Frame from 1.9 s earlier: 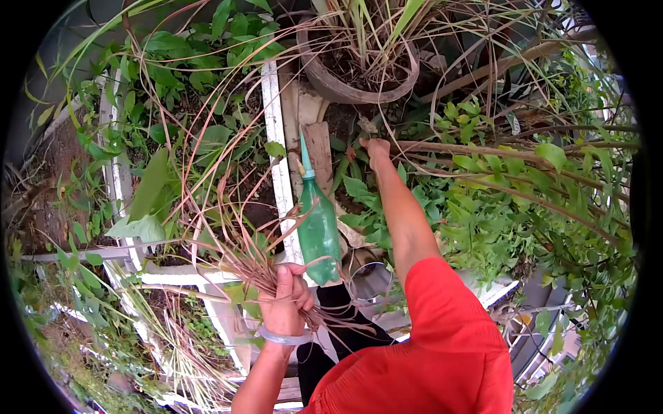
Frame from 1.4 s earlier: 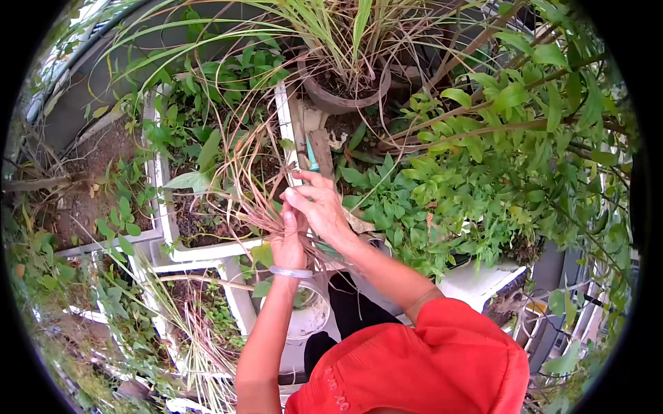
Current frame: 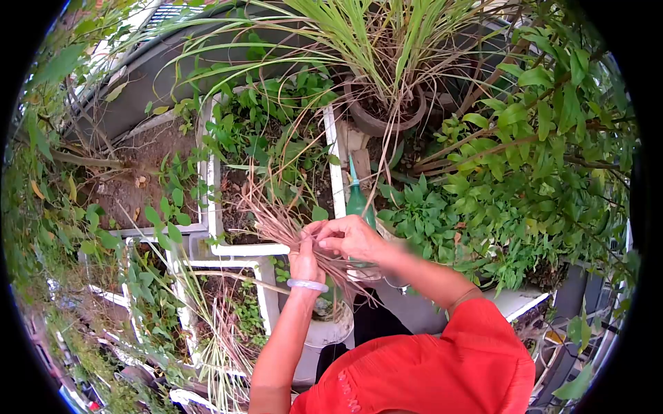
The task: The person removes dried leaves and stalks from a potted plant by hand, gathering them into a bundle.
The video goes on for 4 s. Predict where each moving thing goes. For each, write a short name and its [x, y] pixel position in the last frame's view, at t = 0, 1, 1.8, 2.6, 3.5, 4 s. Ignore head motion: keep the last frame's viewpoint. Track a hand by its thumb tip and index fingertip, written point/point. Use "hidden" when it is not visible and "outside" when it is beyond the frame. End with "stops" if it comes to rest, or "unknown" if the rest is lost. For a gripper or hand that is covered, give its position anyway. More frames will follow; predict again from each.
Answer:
bundle of dried leaves and stalks: [295, 240] [201, 253] [351, 89] [378, 69] [341, 208] [347, 143]
left hand: [308, 232]/[318, 224] [224, 243]/[224, 243] [364, 91]/[356, 91] [389, 80]/[363, 63] [348, 198]/[363, 205] [358, 135]/[368, 156]
right hand: [324, 241]/[319, 238] [393, 114]/[400, 113] [360, 93]/[358, 92] [414, 162]/[411, 173] [352, 222]/[355, 227] [418, 91]/[418, 98]

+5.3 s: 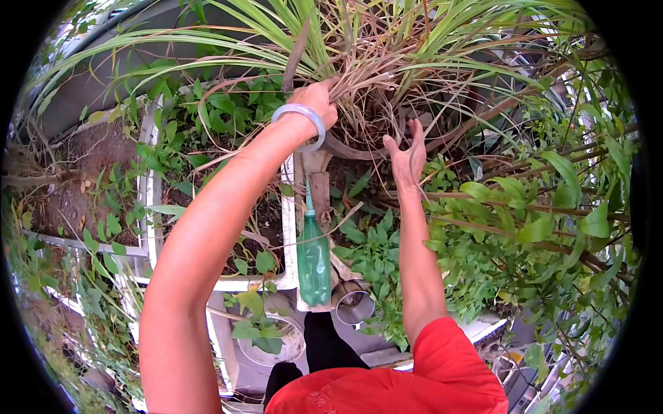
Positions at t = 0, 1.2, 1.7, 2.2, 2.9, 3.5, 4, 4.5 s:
bundle of dried leaves and stalks: [334, 91] [329, 88] [328, 88] [331, 91] [330, 88] [336, 86] [292, 201] [234, 363]
left hand: [325, 103]/[337, 81] [321, 99]/[331, 79] [318, 100]/[329, 79] [322, 102]/[329, 82] [322, 100]/[323, 90] [329, 100]/[329, 87] [299, 210]/[294, 214] [253, 378]/[258, 350]
right hand: [390, 139]/[416, 120] [363, 149]/[364, 139] [396, 125]/[388, 137] [407, 122]/[399, 128] [403, 117]/[395, 129] [397, 128]/[393, 142] [375, 234]/[371, 251] [247, 361]/[253, 350]

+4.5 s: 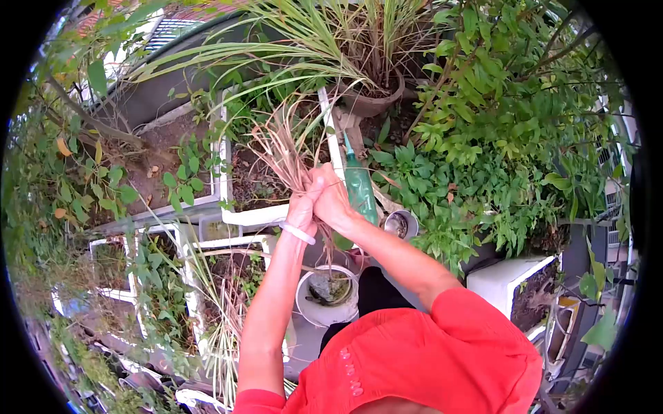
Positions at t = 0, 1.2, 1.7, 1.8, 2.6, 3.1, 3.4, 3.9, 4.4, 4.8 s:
bundle of dried leaves and stalks: [300, 184] [282, 141] [254, 157] [260, 156] [177, 258] [246, 259] [256, 263] [263, 252] [267, 252] [280, 228]
left hand: [315, 174]/[318, 170] [291, 133]/[302, 149] [269, 150]/[269, 169] [272, 153]/[272, 171] [184, 248]/[188, 264] [251, 256]/[256, 258] [262, 262]/[265, 266] [270, 250]/[271, 253] [275, 249]/[277, 253] [291, 223]/[291, 225]
right hand: [310, 180]/[315, 180] [391, 75]/[387, 82] [347, 75]/[338, 61] [346, 62]/[342, 50] [395, 25]/[386, 30] [351, 72]/[354, 71] [345, 66]/[344, 56] [345, 69]/[347, 66] [345, 87]/[345, 84] [346, 94]/[343, 93]

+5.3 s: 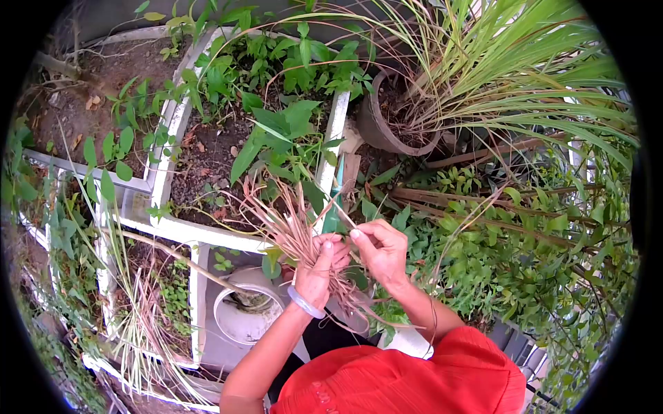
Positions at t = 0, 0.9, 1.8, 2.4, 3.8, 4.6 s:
bundle of dried leaves and stalks: [309, 254] [227, 299] [229, 286] [248, 319] [197, 291] [266, 255]
left hand: [333, 242]/[337, 242] [242, 288]/[241, 281] [246, 276]/[250, 275] [264, 309]/[268, 311] [213, 270]/[222, 258] [280, 234]/[291, 245]
right hand: [356, 232]/[358, 232] [385, 108]/[389, 102] [385, 67]/[389, 67] [369, 200]/[375, 208] [340, 123]/[346, 120] [333, 129]/[337, 125]

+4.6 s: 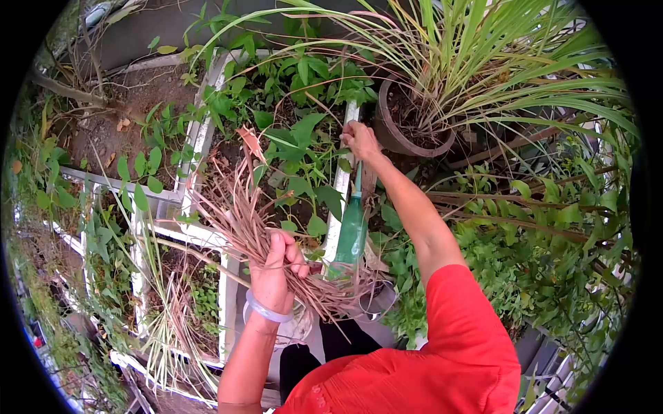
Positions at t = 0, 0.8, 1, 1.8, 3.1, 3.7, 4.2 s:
bundle of dried leaves and stalks: [264, 250] [232, 269] [210, 278] [237, 286] [246, 279] [275, 280] [244, 288]
left hand: [275, 233]/[287, 243] [240, 246]/[242, 233] [214, 259]/[210, 246] [247, 263]/[251, 257] [251, 259]/[266, 265] [288, 263]/[305, 258] [249, 266]/[266, 263]
right hand: [343, 137]/[347, 133] [390, 157]/[387, 159] [415, 100]/[405, 106] [354, 170]/[353, 173] [365, 140]/[364, 137] [354, 195]/[355, 196] [382, 127]/[385, 104]

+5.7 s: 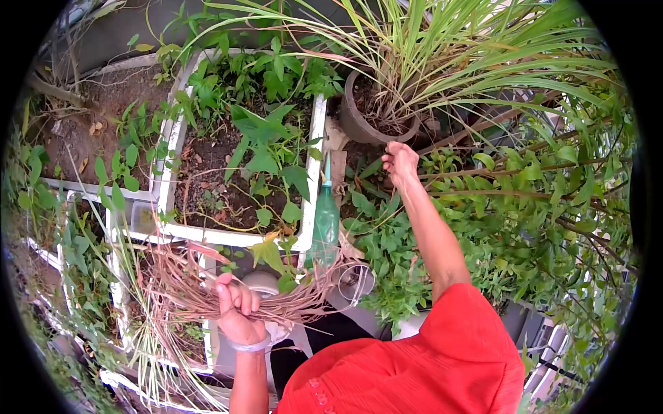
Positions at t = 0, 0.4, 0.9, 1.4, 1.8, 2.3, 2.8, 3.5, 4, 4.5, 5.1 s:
bundle of dried leaves and stalks: [223, 305] [217, 296] [216, 286] [211, 280] [212, 268] [210, 264] [214, 263] [216, 252] [205, 279] [224, 272] [202, 289]
left hand: [215, 286]/[227, 276] [213, 280]/[226, 271] [214, 269]/[226, 262] [203, 264]/[215, 258] [208, 255]/[219, 248] [204, 252]/[214, 244] [220, 247]/[230, 240] [212, 232]/[225, 233] [197, 264]/[210, 265] [223, 251]/[241, 239] [200, 275]/[209, 269]
right hand: [391, 144]/[389, 144] [377, 129]/[374, 124] [421, 67]/[423, 60] [378, 72]/[378, 71] [367, 60]/[369, 58] [349, 80]/[348, 78] [326, 118]/[336, 132] [340, 105]/[339, 106] [345, 78]/[348, 74] [261, 253]/[276, 252] [353, 37]/[352, 18]

